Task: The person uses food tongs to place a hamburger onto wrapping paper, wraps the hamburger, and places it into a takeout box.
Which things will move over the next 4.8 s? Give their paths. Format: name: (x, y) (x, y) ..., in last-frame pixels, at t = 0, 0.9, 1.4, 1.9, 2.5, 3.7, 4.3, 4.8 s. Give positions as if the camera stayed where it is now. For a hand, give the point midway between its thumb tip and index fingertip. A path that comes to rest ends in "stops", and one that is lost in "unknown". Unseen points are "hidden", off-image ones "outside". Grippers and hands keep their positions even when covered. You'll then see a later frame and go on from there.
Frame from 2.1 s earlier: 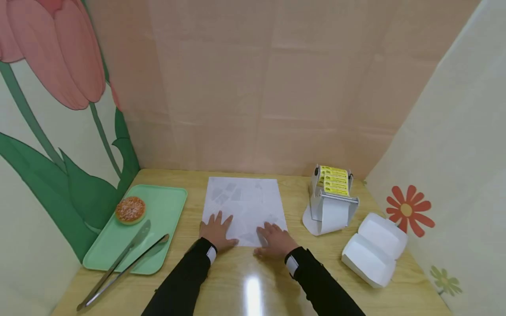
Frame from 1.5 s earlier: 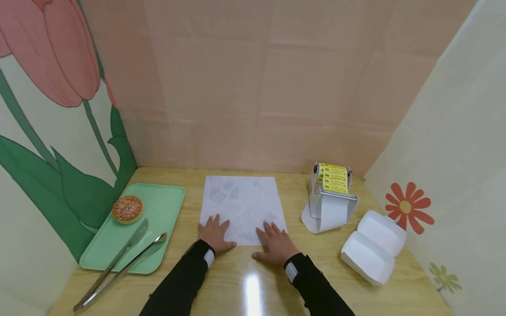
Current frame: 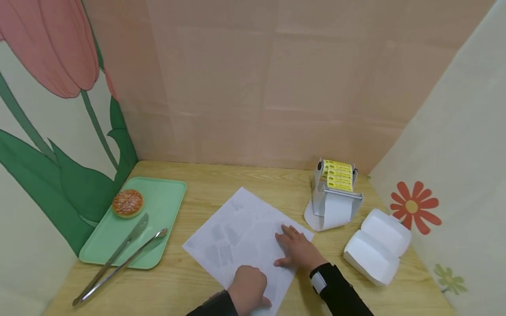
metal food tongs: (123, 258) (123, 258) (123, 258) (125, 251) (126, 252) (107, 241) (111, 239) (117, 233)

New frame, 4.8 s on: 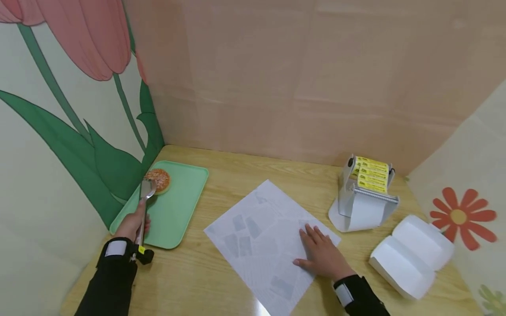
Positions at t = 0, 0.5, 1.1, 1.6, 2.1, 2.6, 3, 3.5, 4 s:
metal food tongs: (142, 214) (143, 216) (172, 222) (227, 237) (239, 248) (237, 245) (201, 215) (150, 219) (148, 222)
sesame bun hamburger: (157, 182) (157, 181) (195, 181) (263, 207) (278, 227) stops
left hand: (161, 211) (161, 211) (189, 217) (247, 235) (258, 250) (255, 249) (220, 219) (163, 222) (161, 227)

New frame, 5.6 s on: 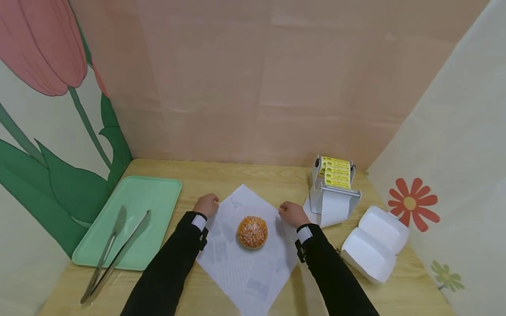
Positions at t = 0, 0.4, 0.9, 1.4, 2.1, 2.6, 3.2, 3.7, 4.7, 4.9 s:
right hand: (293, 210) (289, 210) (286, 209) (276, 192) (268, 214) (267, 234) (271, 235) (272, 240) (271, 249) (270, 252)

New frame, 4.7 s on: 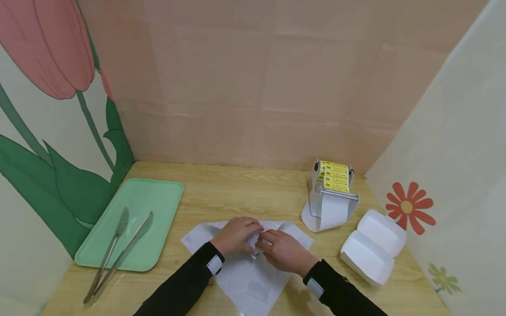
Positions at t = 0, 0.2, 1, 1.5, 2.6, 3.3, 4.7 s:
printed white wrapping paper: (249, 256) (249, 257) (247, 259) (248, 258) (249, 248) (249, 245) (249, 244)
left hand: (271, 243) (271, 242) (271, 241) (271, 241) (272, 242) (265, 235) (266, 226)
right hand: (272, 250) (271, 253) (276, 299) outside (271, 278) (270, 248) (266, 221)

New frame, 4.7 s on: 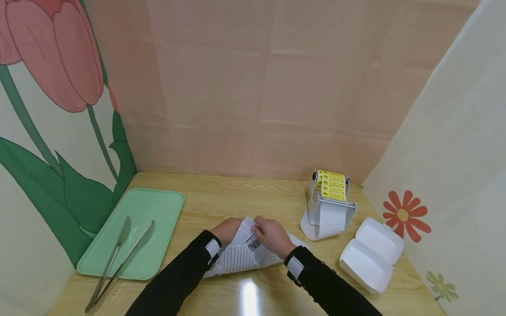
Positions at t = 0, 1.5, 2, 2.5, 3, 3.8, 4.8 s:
left hand: (266, 232) (269, 249) (265, 252) (265, 253) (265, 251) (264, 251) (260, 238)
right hand: (266, 228) (268, 231) (290, 248) (293, 254) (300, 246) (273, 265) (277, 254)

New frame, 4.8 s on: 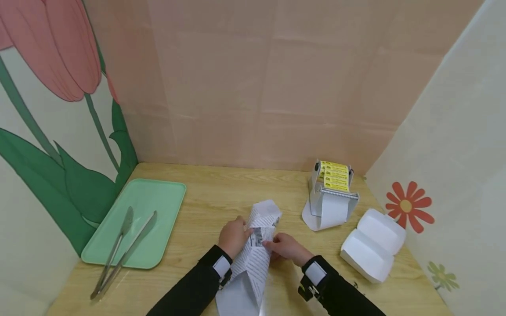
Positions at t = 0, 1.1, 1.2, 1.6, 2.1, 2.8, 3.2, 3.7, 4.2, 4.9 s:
left hand: (262, 229) (270, 247) (270, 247) (270, 248) (271, 245) (269, 244) (269, 244) (271, 244) (273, 244) (269, 236)
right hand: (279, 245) (302, 215) (304, 216) (306, 214) (302, 216) (294, 205) (290, 210) (281, 215) (273, 229) (271, 236)

